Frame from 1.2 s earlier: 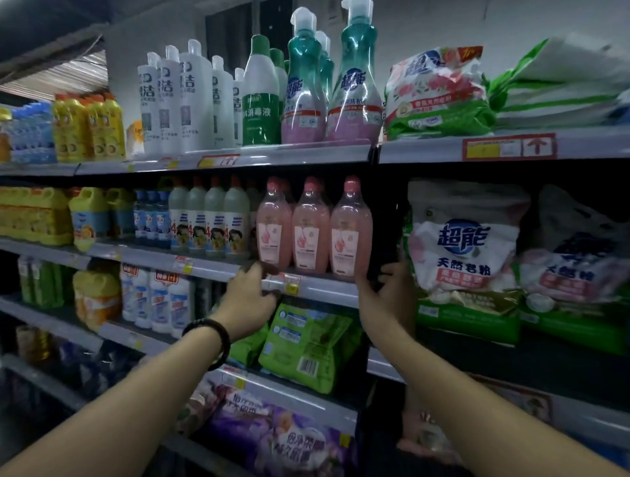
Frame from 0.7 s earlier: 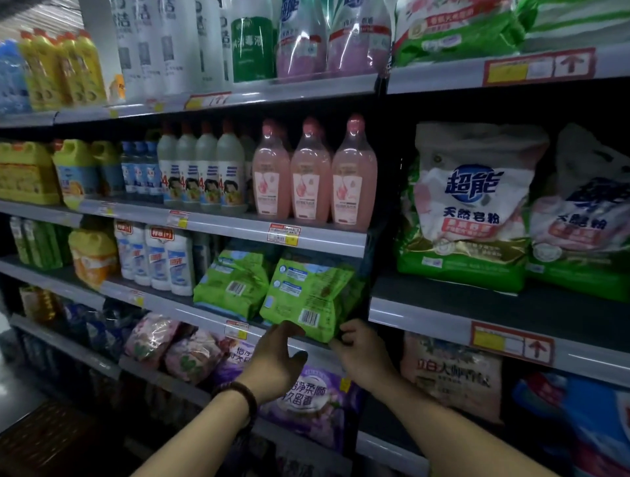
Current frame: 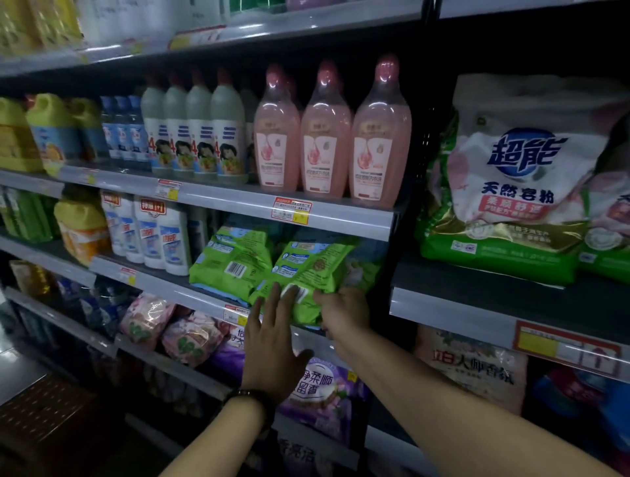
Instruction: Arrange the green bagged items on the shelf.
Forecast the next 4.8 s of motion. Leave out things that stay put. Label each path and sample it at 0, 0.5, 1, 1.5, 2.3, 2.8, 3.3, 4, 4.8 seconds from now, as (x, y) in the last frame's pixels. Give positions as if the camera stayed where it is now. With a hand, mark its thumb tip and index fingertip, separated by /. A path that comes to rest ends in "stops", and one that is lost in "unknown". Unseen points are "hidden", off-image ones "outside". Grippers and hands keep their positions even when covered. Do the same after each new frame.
green and blue detergent bag: (307, 275) (305, 319) (274, 385) (289, 373) (321, 277) stops
green and blue detergent bag: (233, 261) (233, 261) (233, 261) (233, 261) (233, 261) (233, 261) (233, 252) (231, 248) (162, 378)
left hand: (314, 354)/(295, 291) (271, 359)/(253, 320) (237, 417)/(197, 404) (245, 413)/(216, 413) (324, 307)/(285, 305) (311, 314)/(298, 294) (249, 294)/(248, 286) (248, 277)/(239, 262) (168, 337)/(164, 331)
right hand: (309, 289)/(313, 300) (291, 320)/(283, 343) (306, 439)/(309, 431) (318, 392)/(317, 372) (320, 297)/(367, 258) (328, 319)/(360, 266) (302, 325)/(316, 300) (285, 339)/(310, 298) (248, 351)/(251, 368)

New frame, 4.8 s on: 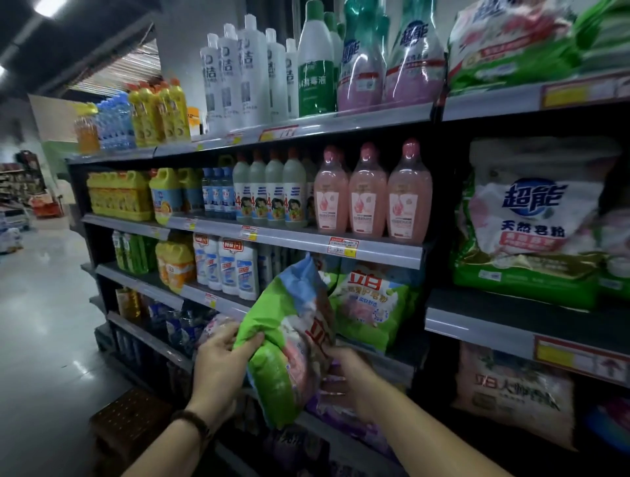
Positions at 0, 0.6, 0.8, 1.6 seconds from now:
green and blue detergent bag: (287, 336) (275, 344) (275, 329) (296, 281)
left hand: (264, 334)/(263, 328) (209, 334)/(234, 333) (248, 352)/(209, 349) (298, 303)/(290, 283)
right hand: (315, 350)/(315, 365) (299, 352)/(301, 340) (296, 329)/(303, 312) (299, 288)/(314, 279)

